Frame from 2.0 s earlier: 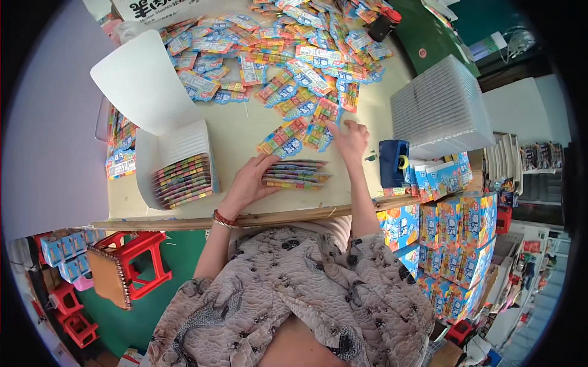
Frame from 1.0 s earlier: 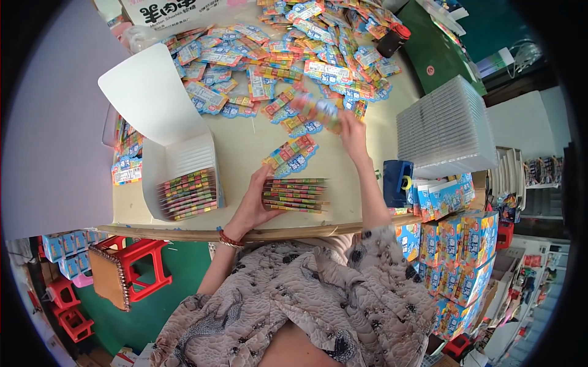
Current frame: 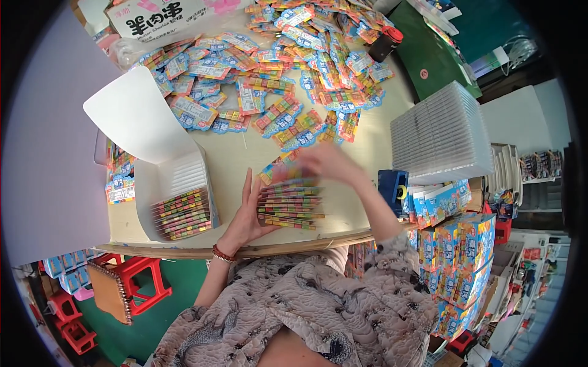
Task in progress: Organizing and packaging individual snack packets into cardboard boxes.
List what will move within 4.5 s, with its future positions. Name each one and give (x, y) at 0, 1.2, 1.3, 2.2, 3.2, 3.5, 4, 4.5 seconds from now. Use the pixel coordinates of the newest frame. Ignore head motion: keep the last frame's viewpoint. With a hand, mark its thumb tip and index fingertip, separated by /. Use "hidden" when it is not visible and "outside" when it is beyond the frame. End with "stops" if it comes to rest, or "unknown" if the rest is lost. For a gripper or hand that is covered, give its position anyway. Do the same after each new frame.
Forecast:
stack of colorful snack packets: (288, 205) (291, 210) (295, 212) (280, 220) (280, 219) (280, 219) (281, 218) (288, 236)
colorful snack packet: (344, 99) (304, 192) hidden hidden hidden hidden hidden hidden
left hand: (281, 225)/(265, 181) (282, 231)/(241, 178) (285, 231)/(250, 177) (274, 244)/(248, 193) (267, 241)/(252, 194) (267, 241)/(252, 194) (269, 239)/(253, 194) (274, 254)/(262, 222)
right hand: (304, 167)/(304, 165) (314, 173)/(297, 179) (310, 182)/(296, 187) (325, 214)/(311, 187) (312, 212)/(308, 190) (312, 212)/(309, 190) (310, 210)/(308, 191) (315, 222)/(316, 196)

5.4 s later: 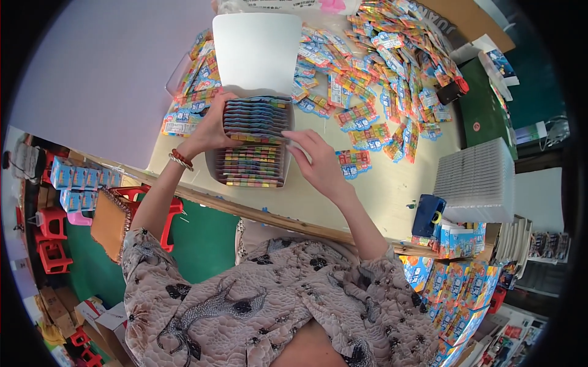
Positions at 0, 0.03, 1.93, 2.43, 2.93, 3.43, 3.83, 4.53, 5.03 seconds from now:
cardboard snack display box with lid: (253, 139) (253, 139) (253, 139) (253, 139) (267, 158) (303, 157) (305, 160) (308, 158) (303, 153)
stack of colorful snack packets: (257, 119) (257, 120) (245, 116) (248, 118) (321, 141) stops
left hand: (239, 142)/(237, 97) (240, 142)/(238, 97) (230, 147)/(243, 131) (255, 136)/(250, 108) (230, 157)/(231, 148) (261, 139)/(263, 124) (259, 160)/(272, 138) (262, 166)/(271, 147) (302, 203)/(306, 186)
right hand: (295, 155)/(288, 139) (291, 151)/(284, 136) (277, 143)/(273, 140) (269, 139)/(272, 134) (318, 153)/(327, 126) (318, 113)/(308, 101) (320, 126)/(314, 115) (310, 118)/(312, 111) (338, 187)/(342, 182)

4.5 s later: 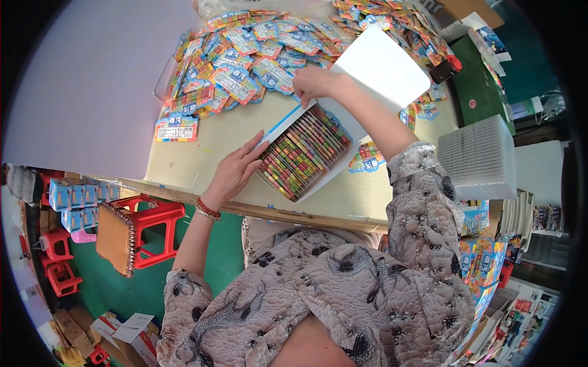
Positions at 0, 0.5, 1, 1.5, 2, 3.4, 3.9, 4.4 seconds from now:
cardboard snack display box with lid: (307, 150) (301, 145) (300, 146) (297, 146) (298, 136) (307, 137) stops
left hand: (260, 162)/(268, 142) (305, 195)/(308, 178) (302, 197)/(303, 178) (315, 199)/(317, 178) (278, 104)/(267, 82) (272, 173)/(273, 143) (265, 172)/(269, 161) (274, 182)/(286, 166)
right hand: (304, 108)/(305, 101) (340, 175)/(343, 170) (323, 165)/(349, 137) (329, 128)/(336, 124) (325, 103)/(331, 97) (331, 176)/(331, 144) (334, 180)/(326, 168) (321, 186)/(321, 174)

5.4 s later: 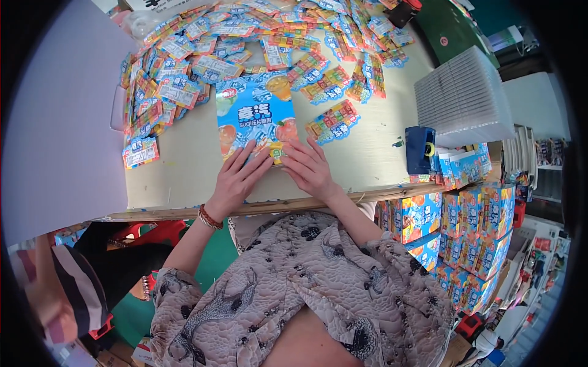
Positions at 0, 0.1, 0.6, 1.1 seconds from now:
right hand: (285, 170)/(282, 159) (284, 169)/(281, 159) (287, 169)/(287, 161) (433, 161)/(432, 166)

